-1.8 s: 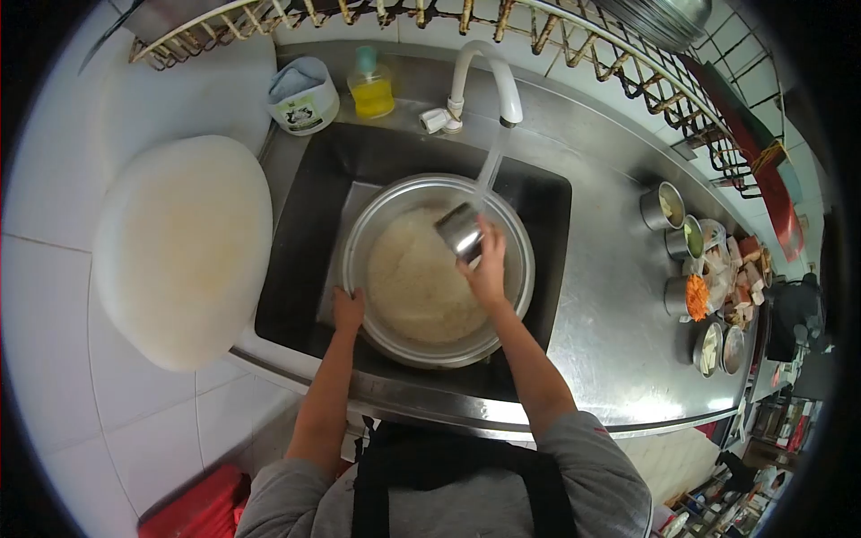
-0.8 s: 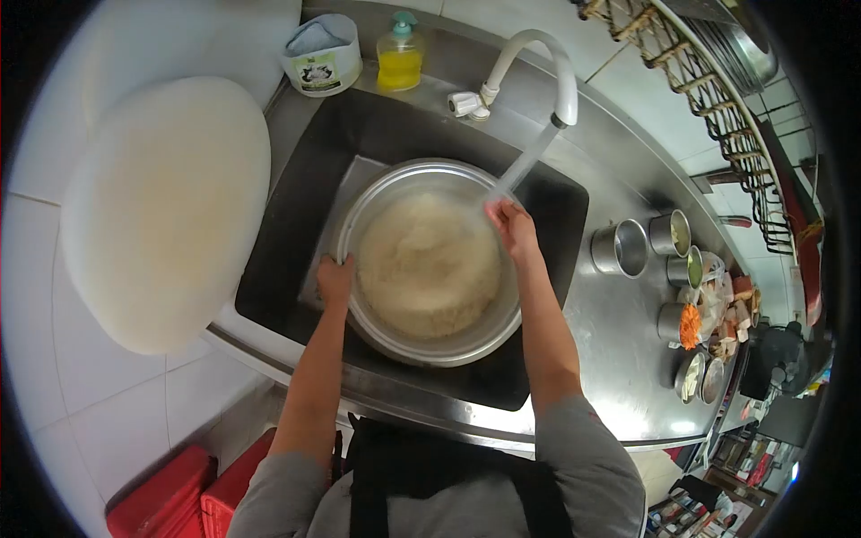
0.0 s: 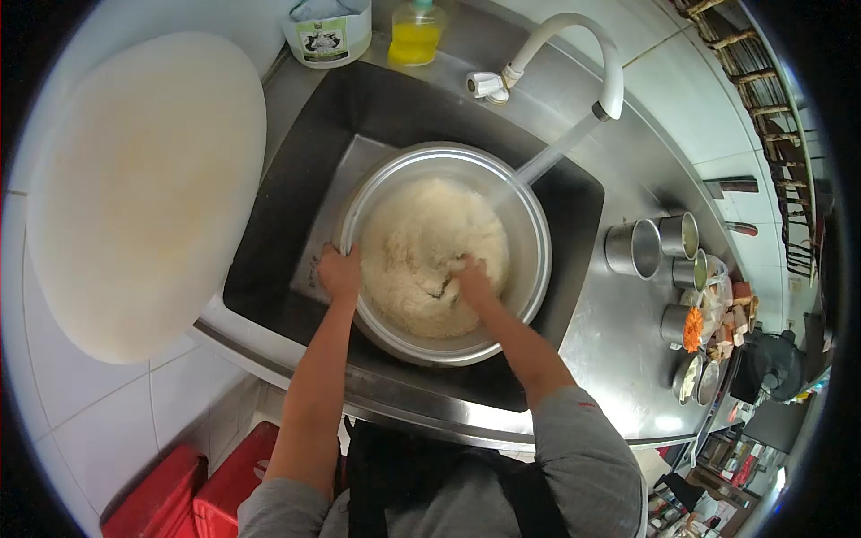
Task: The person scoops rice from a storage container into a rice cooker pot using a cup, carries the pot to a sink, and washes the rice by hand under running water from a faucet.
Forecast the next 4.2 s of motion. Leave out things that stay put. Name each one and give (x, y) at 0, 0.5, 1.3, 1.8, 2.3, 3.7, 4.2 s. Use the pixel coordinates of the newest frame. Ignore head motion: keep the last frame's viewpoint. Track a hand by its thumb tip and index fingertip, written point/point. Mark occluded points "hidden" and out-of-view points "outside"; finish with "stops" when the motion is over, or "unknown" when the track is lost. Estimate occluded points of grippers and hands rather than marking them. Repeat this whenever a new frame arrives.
right hand: (464, 291)/(455, 269) (440, 199)/(464, 188) (476, 227)/(471, 218) (405, 302)/(401, 279) (477, 267)/(492, 259) (448, 255)/(461, 227) (459, 247)/(455, 238)

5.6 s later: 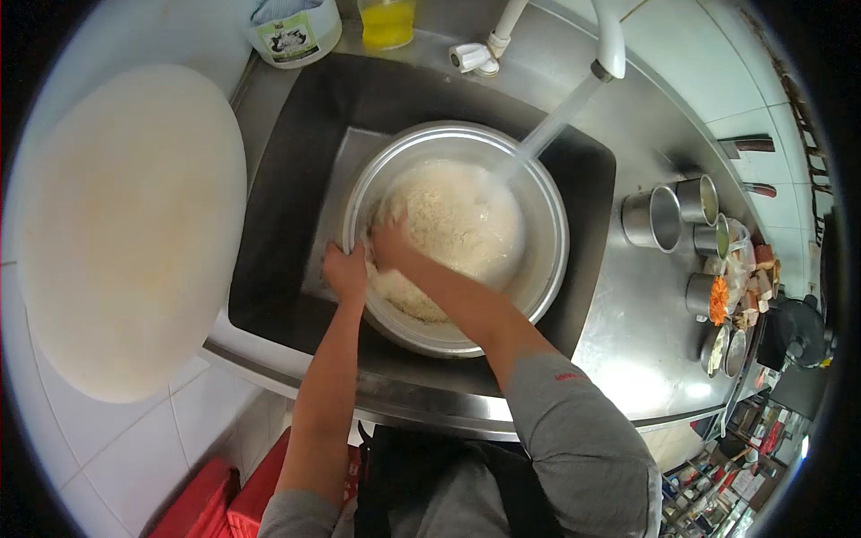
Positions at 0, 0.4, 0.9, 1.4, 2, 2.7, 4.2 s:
right hand: (383, 264)/(378, 239) (469, 237)/(462, 227) (405, 249)/(408, 217) (485, 224)/(484, 214) (379, 271)/(383, 250) (493, 245)/(502, 217) (442, 253)/(433, 268)

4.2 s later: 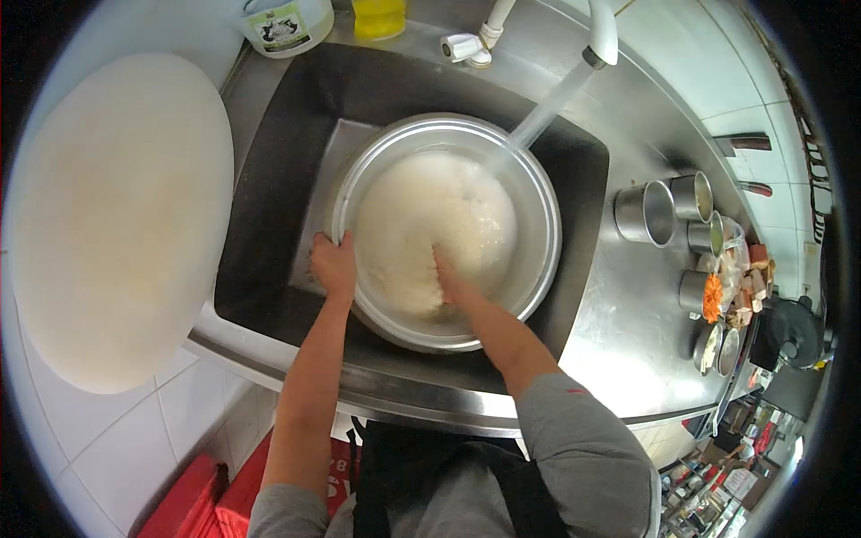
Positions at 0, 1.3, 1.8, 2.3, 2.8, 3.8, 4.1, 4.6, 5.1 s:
right hand: (431, 246)/(422, 261) (472, 230)/(475, 221) (441, 286)/(430, 257) (422, 283)/(410, 266) (440, 167)/(441, 160) (473, 190)/(474, 180) (475, 245)/(485, 237) (409, 204)/(391, 213) (432, 163)/(427, 156)

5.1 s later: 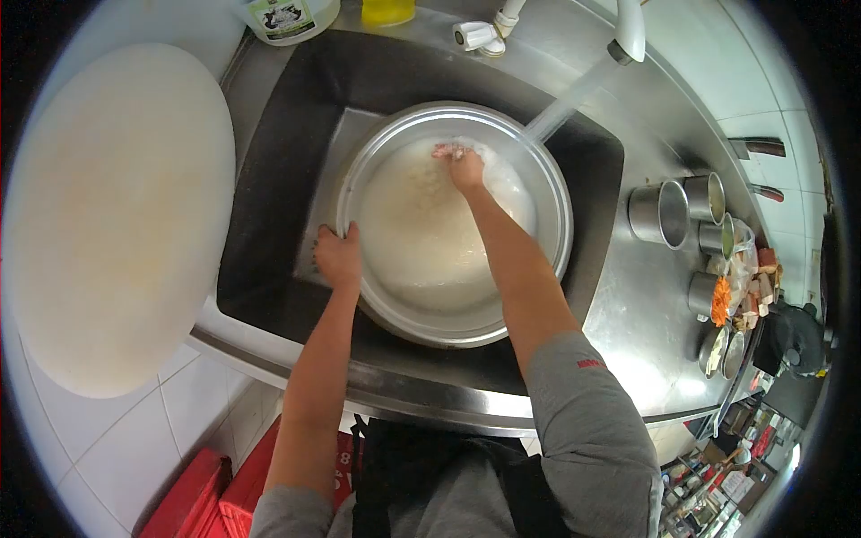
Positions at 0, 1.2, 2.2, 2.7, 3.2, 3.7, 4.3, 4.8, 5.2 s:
right hand: (442, 154)/(437, 146) (393, 202)/(398, 176) (433, 221)/(415, 228) (450, 172)/(449, 165) (446, 287)/(432, 268) (386, 244)/(376, 226) (483, 240)/(497, 213) (412, 228)/(393, 231) (421, 162)/(419, 162)

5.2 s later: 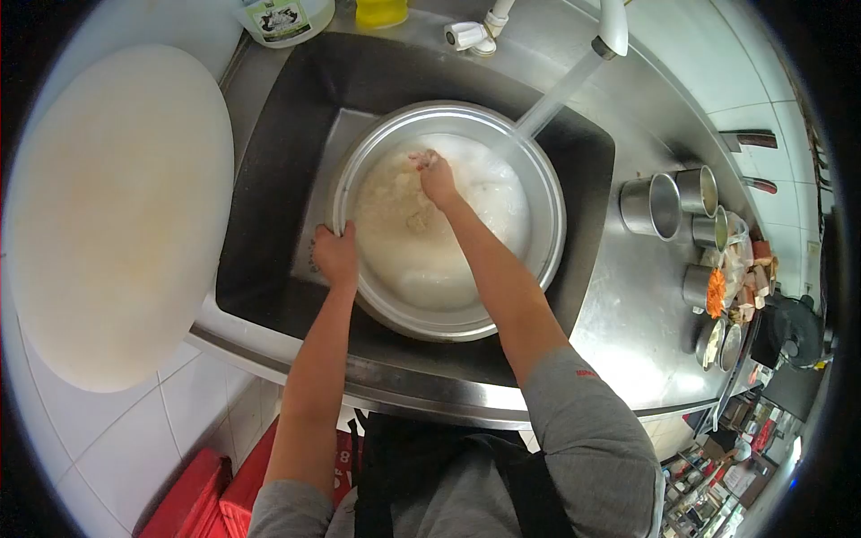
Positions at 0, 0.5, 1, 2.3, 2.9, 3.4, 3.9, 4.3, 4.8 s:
right hand: (415, 161)/(413, 160) (441, 266)/(425, 249) (387, 274)/(382, 267) (406, 218)/(399, 226) (414, 233)/(415, 206) (410, 293)/(403, 278) (430, 189)/(441, 175) (470, 253)/(485, 236) (421, 202)/(410, 210)

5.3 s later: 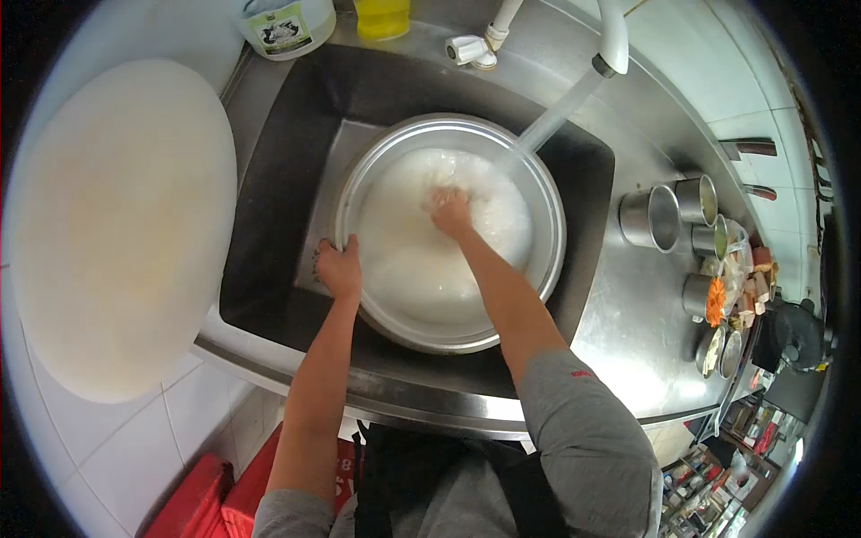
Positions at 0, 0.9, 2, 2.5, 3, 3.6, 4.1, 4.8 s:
right hand: (431, 205)/(433, 198) (402, 212)/(405, 204) (429, 189)/(421, 191) (424, 248)/(421, 223) (396, 285)/(391, 280) (461, 208)/(473, 190) (448, 310)/(443, 287) (449, 199)/(472, 180)

